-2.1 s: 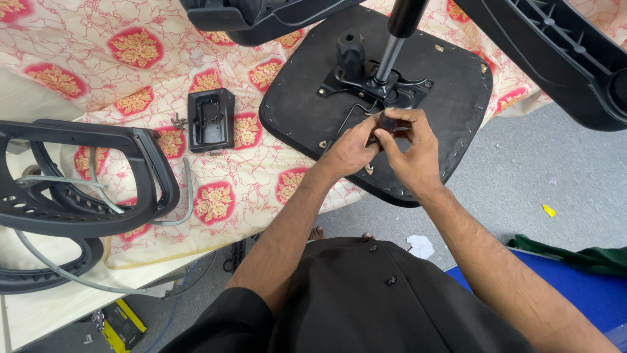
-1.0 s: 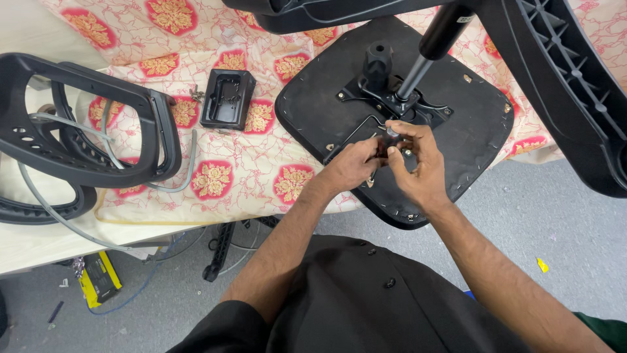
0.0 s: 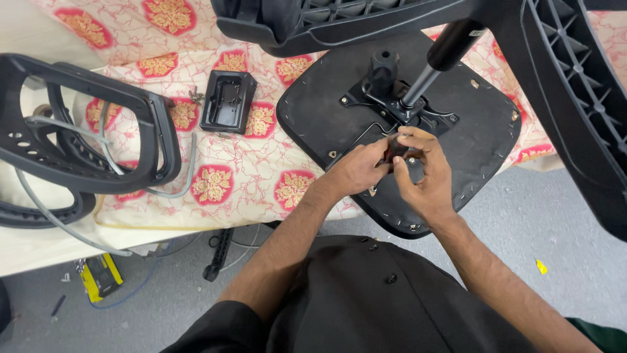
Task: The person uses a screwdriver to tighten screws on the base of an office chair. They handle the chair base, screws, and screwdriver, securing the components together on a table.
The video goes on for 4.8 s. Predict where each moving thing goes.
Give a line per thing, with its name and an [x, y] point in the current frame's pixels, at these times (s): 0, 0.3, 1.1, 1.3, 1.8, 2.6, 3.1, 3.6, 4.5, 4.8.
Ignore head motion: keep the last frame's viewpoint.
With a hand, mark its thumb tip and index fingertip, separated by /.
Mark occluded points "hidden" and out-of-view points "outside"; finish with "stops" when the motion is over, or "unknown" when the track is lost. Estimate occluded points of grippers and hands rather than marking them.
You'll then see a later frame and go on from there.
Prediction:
left hand: [389, 163]/[393, 149] [398, 162]/[401, 144] [394, 164]/[387, 122] [395, 168]/[392, 122] [403, 163]/[400, 135] [401, 167]/[398, 154] [407, 165]/[401, 155] [401, 166]/[400, 149] [389, 168]/[389, 121] [386, 166]/[387, 118]
right hand: [396, 161]/[405, 142] [395, 156]/[411, 137] [403, 157]/[407, 133] [395, 162]/[403, 139] [396, 156]/[405, 136] [406, 165]/[413, 144] [410, 161]/[421, 141] [403, 161]/[416, 141] [393, 162]/[402, 139] [394, 163]/[401, 139]

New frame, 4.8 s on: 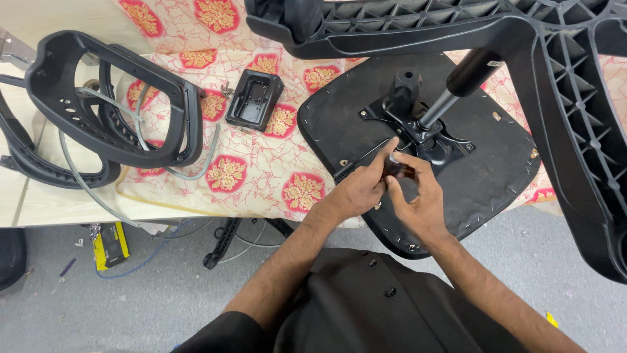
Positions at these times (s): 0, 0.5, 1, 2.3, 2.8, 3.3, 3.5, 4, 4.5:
left hand: [381, 182]/[390, 136] [394, 179]/[396, 142] [393, 184]/[400, 137] [391, 188]/[393, 148] [386, 186]/[391, 149] [386, 187]/[386, 149] [388, 187]/[388, 146] [386, 187]/[384, 172] [393, 182]/[392, 174]
right hand: [389, 180]/[398, 157] [404, 176]/[406, 153] [390, 178]/[401, 158] [388, 179]/[404, 160] [389, 180]/[401, 162] [396, 181]/[399, 159] [388, 179]/[396, 160] [388, 175]/[395, 157] [395, 183]/[400, 160]

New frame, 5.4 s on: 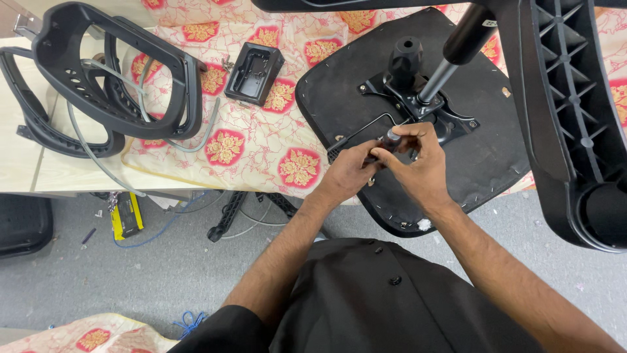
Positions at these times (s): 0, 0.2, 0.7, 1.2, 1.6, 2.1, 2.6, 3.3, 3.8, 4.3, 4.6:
dark-handled screwdriver: [388, 143] [386, 144] [388, 149] [385, 141] [384, 141] [386, 139] [381, 137] [381, 138] [379, 135] [383, 137] [375, 139]
left hand: [382, 164]/[384, 154] [383, 162]/[385, 151] [383, 167]/[387, 152] [381, 161]/[382, 152] [383, 160]/[381, 151] [381, 161]/[380, 153] [380, 156]/[380, 145] [387, 155]/[380, 129] [379, 154]/[373, 108] [382, 161]/[374, 117] [374, 156]/[375, 114]
right hand: [377, 151]/[397, 130] [383, 153]/[397, 133] [384, 159]/[401, 137] [382, 150]/[395, 129] [383, 148]/[390, 125] [377, 145]/[389, 123] [383, 144]/[387, 121] [384, 140]/[393, 121] [379, 145]/[387, 127] [382, 148]/[386, 124] [378, 151]/[379, 123]

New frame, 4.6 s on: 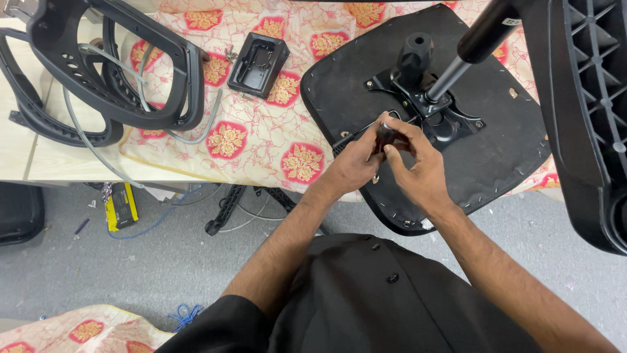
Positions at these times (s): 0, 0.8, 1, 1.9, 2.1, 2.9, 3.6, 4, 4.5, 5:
dark-handled screwdriver: [384, 137] [385, 139] [386, 139] [392, 145] [386, 142] [393, 149] [399, 150] [385, 148] [393, 153] [396, 157]
left hand: [382, 154]/[385, 112] [384, 155]/[386, 132] [385, 159]/[383, 125] [387, 170]/[385, 150] [388, 158]/[386, 153] [389, 160]/[393, 151] [394, 163]/[399, 151] [379, 163]/[391, 142] [388, 170]/[399, 148] [386, 172]/[400, 148]
right hand: [387, 150]/[389, 121] [388, 149]/[389, 123] [388, 149]/[390, 123] [386, 149]/[406, 129] [389, 150]/[398, 133] [386, 152]/[399, 135] [394, 157]/[410, 135] [378, 160]/[393, 135] [393, 163]/[407, 142] [393, 167]/[406, 146]

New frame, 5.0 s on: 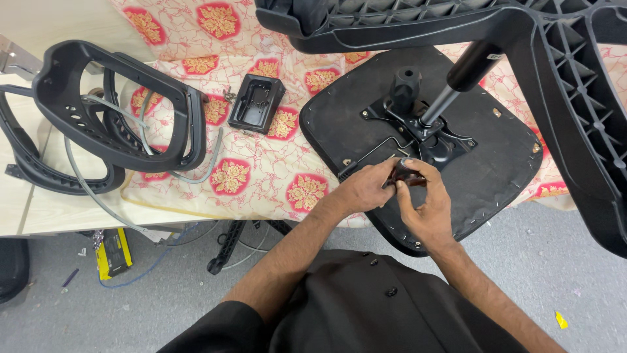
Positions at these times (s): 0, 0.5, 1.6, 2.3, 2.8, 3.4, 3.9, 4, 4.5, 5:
dark-handled screwdriver: [400, 174] [398, 174] [410, 175] [404, 168] [403, 168] [405, 170] [400, 169] [399, 165] [396, 158] [401, 159]
left hand: [392, 188]/[402, 165] [392, 186]/[399, 158] [398, 185]/[410, 164] [396, 182]/[408, 137] [394, 183]/[402, 135] [401, 190]/[397, 173] [397, 183]/[395, 172] [397, 178]/[393, 173] [395, 173]/[390, 167] [397, 177]/[394, 172]
right hand: [399, 184]/[410, 163] [398, 182]/[408, 162] [402, 182]/[420, 160] [405, 180]/[417, 161] [404, 176]/[412, 160] [399, 178]/[413, 159] [396, 176]/[412, 160] [400, 174]/[411, 155] [395, 166]/[402, 146] [400, 165]/[410, 145]

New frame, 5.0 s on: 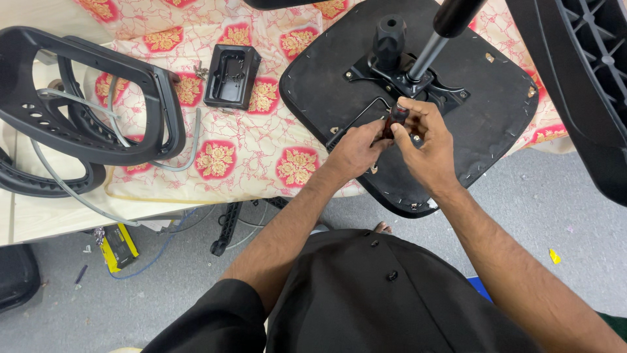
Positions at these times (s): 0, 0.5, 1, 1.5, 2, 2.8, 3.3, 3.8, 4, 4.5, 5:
left hand: [392, 141]/[389, 135] [393, 143]/[390, 130] [393, 140]/[390, 128] [398, 129]/[390, 102] [397, 130]/[397, 110] [389, 138]/[391, 104] [397, 135]/[402, 120] [399, 140]/[401, 128] [397, 137]/[401, 125] [392, 145]/[395, 130] [391, 141]/[392, 132]

